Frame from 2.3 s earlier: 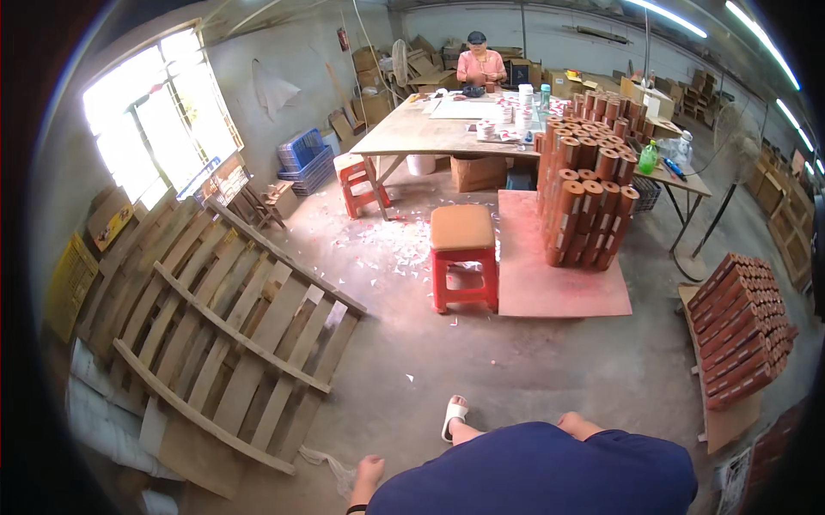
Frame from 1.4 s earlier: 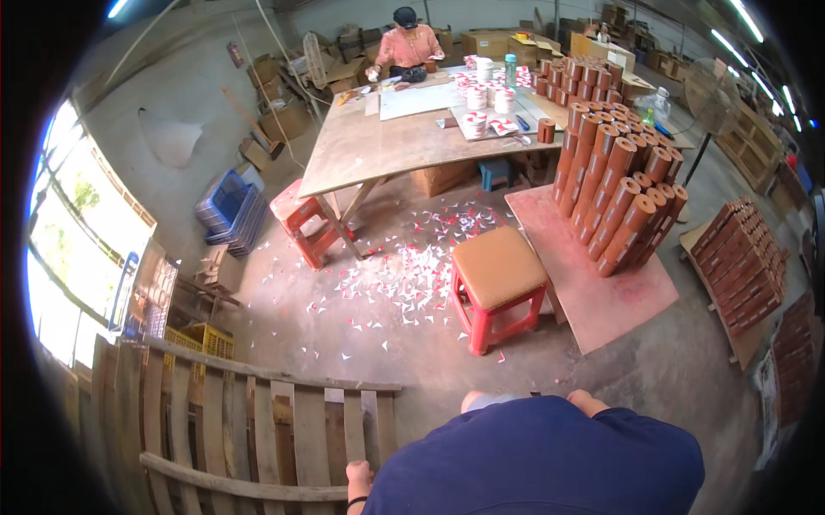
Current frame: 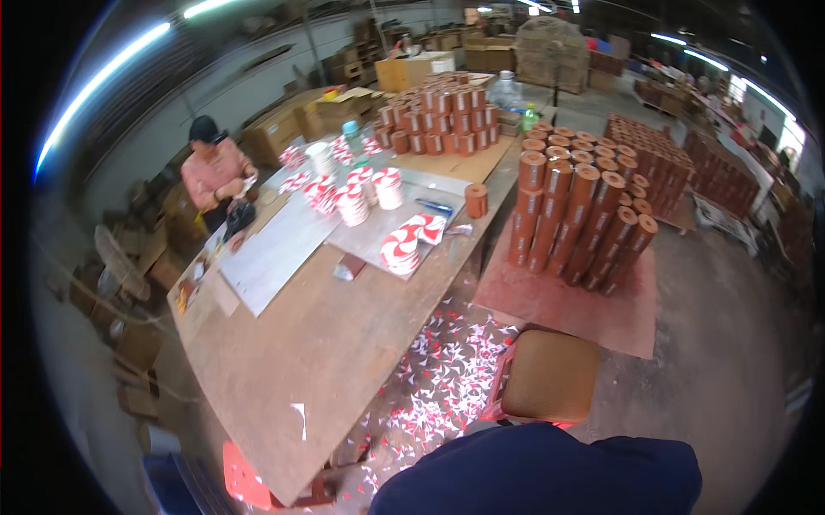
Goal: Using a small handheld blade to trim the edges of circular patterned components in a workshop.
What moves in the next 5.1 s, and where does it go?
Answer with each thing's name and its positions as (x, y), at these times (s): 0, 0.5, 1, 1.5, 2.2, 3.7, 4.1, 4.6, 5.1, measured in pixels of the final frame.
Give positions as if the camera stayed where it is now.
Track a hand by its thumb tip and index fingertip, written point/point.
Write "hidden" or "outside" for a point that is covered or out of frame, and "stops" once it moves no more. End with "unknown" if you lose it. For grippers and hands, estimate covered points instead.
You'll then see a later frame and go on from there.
red and white swirl-patterned piece: (428, 228) (428, 228) (428, 228) (428, 228) (428, 228) (428, 223) (429, 227) (447, 294) (440, 318)
left hand: (372, 489)/(369, 489) (382, 407)/(384, 410) (407, 412)/(410, 415) (470, 450)/(473, 452) (427, 360)/(418, 359) (495, 327)/(490, 321) (498, 325)/(496, 320) (437, 325)/(439, 307) (430, 335)/(428, 325)
right hand: (515, 414)/(513, 413) (527, 397)/(527, 396) (511, 308)/(511, 309) (525, 316)/(523, 316) (475, 250)/(471, 247) (429, 242)/(426, 234) (431, 216)/(427, 213) (462, 312)/(450, 306) (463, 266)/(463, 263)

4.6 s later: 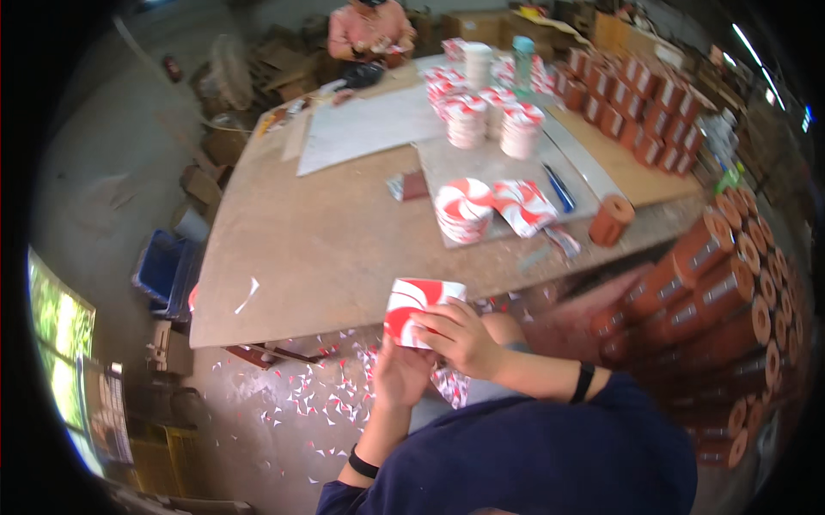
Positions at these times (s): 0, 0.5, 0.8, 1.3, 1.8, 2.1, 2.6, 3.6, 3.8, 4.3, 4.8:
red and white swirl-patterned piece: (423, 310) (409, 328) (407, 327) (406, 327) (402, 327) (411, 319) (422, 322) (424, 321) (424, 321) (425, 323) (424, 333)
small flat metal blade: (532, 259) (532, 259) (543, 260) (557, 263) (558, 265) (507, 263) (426, 341) (430, 336) (430, 337) (428, 340) (436, 323)
left hand: (384, 335)/(414, 315) (384, 335)/(398, 320) (385, 336)/(404, 320) (403, 337)/(406, 319) (403, 337)/(407, 318) (404, 326)/(412, 311) (409, 337)/(418, 324) (413, 339)/(422, 325) stops
right hand: (436, 345)/(423, 327) (507, 284)/(509, 280) (523, 255)/(533, 250) (549, 264)/(567, 256) (552, 274)/(559, 272) (513, 282)/(516, 274) (460, 336)/(455, 338) (465, 343)/(454, 336) (467, 343)/(455, 334) (468, 346)/(453, 338) (472, 323)/(461, 326)

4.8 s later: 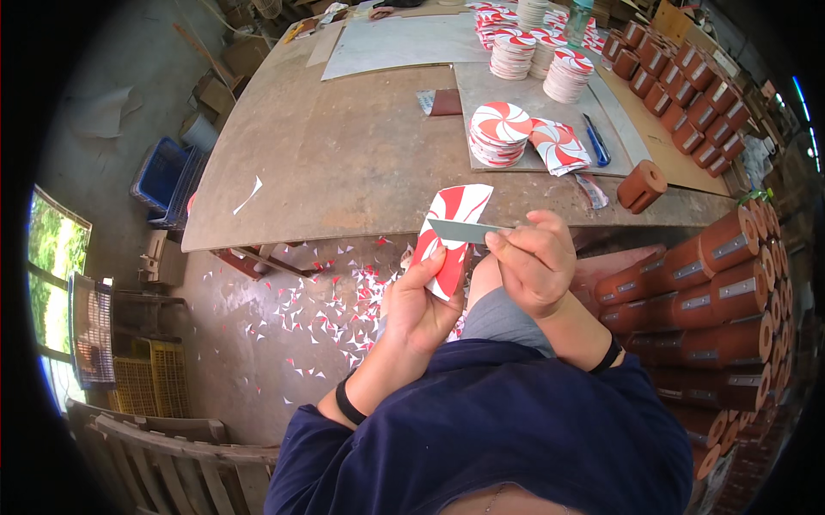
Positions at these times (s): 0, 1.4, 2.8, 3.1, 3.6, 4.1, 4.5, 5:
small flat metal blade: (467, 232) (462, 250) (465, 246) (473, 241) (478, 215) (480, 228) (482, 226) (504, 202)
left hand: (434, 251)/(448, 239) (432, 256)/(442, 239) (436, 261)/(446, 243) (440, 258)/(444, 242) (450, 257)/(454, 235) (446, 259)/(456, 239) (451, 262)/(457, 236) (453, 259)/(462, 236)
right hand: (502, 244)/(493, 241) (499, 256)/(493, 254) (497, 253)/(486, 252) (498, 251)/(492, 246) (502, 231)/(497, 229) (506, 238)/(502, 236) (509, 235)/(507, 232) (507, 233)/(520, 226)

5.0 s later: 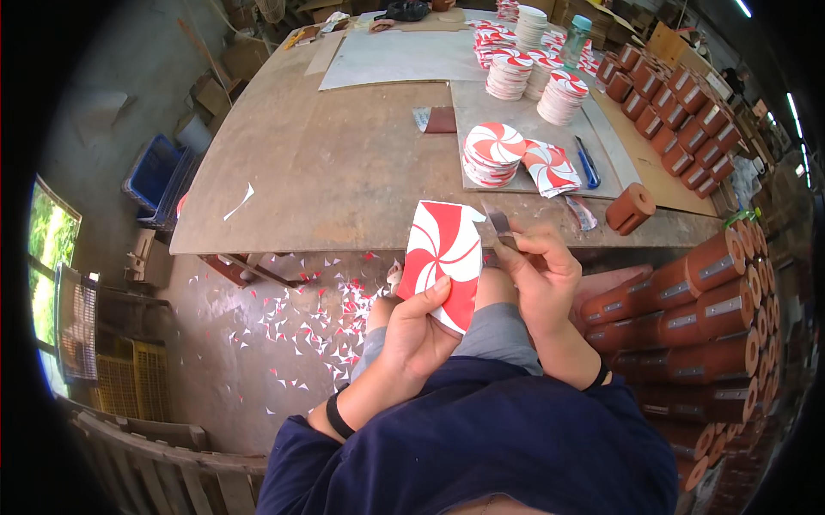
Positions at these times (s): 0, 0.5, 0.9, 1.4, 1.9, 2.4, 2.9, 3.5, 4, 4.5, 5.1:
red and white swirl-patterned piece: (441, 264) (444, 273) (448, 270) (450, 273) (450, 273) (449, 275) (451, 272) (455, 283) (455, 279) (454, 279) hidden
small flat metal blade: (498, 224) (469, 258) (476, 244) (481, 251) (485, 254) (508, 258) (474, 282) (504, 234) (490, 259) (491, 277) (497, 283)
left hand: (446, 278)/(454, 255) (439, 284)/(450, 261) (445, 291)/(457, 264) (447, 297)/(461, 270) (446, 299)/(464, 269) (436, 301)/(457, 267) (432, 290)/(452, 275) (439, 293)/(461, 275) (439, 294)/(457, 279) (446, 287)/(462, 272) unknown
right hand: (499, 254)/(513, 248) (499, 260)/(496, 258) (504, 253)/(504, 247) (513, 254)/(511, 255) (515, 259)/(511, 258) (529, 259)/(532, 259) (512, 280)/(508, 285) (532, 249)/(528, 241) (523, 261)/(520, 258) (525, 273)/(524, 277) (531, 281)/(528, 281)

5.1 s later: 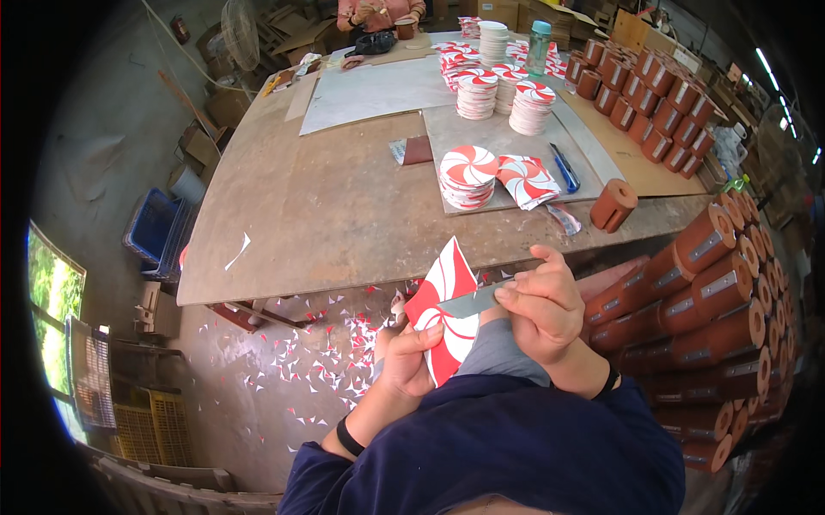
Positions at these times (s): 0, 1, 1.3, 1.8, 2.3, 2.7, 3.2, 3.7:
red and white swirl-patterned piece: hidden (449, 317) (449, 319) (440, 313) (416, 256) (413, 244) (425, 248) (424, 253)
small flat metal blade: (473, 303) (475, 296) (487, 266) (474, 287) (456, 236) (485, 217) (436, 263) (459, 238)
right hand: (506, 296)/(500, 297) (504, 278)/(501, 280) (499, 272)/(505, 269) (492, 314)/(491, 301) (463, 260)/(465, 253) (487, 246)/(492, 235) (462, 278)/(456, 269) (483, 252)/(476, 247)

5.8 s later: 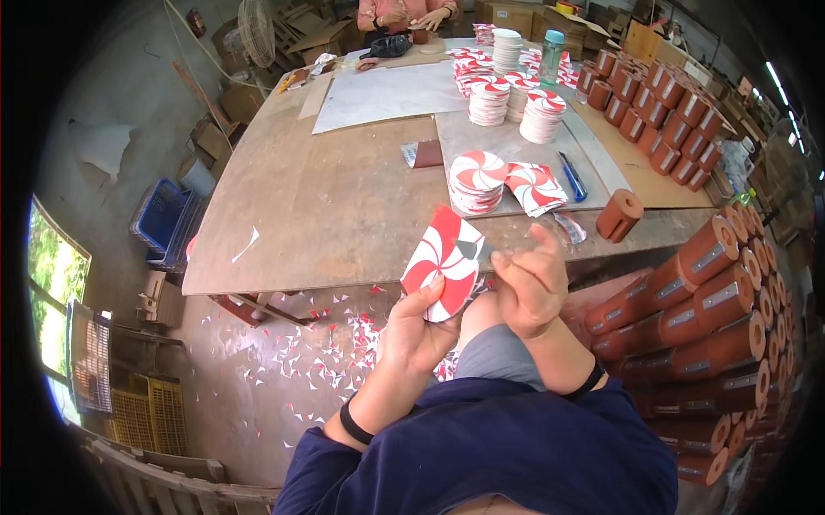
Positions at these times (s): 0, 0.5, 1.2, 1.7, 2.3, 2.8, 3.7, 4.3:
red and white swirl-patterned piece: (442, 264) (445, 274) (431, 253) (434, 251) (435, 255) (437, 262) (449, 288) (440, 290)
small flat metal blade: (474, 252) (534, 222) (470, 239) (454, 256) (459, 262) (467, 262) (474, 255) (473, 297)
left hand: (433, 277)/(446, 261) (444, 299)/(445, 259) (425, 260)/(425, 243) (419, 264)/(433, 253) (418, 271)/(430, 259) (421, 276)/(436, 260) (437, 298)/(445, 256) (433, 310)/(437, 273)
right hand: (497, 263)/(493, 262) (527, 236)/(531, 233) (476, 270)/(475, 255) (487, 271)/(478, 264) (493, 273)/(485, 266) (497, 275)/(492, 264) (507, 268)/(507, 265) (496, 313)/(496, 299)

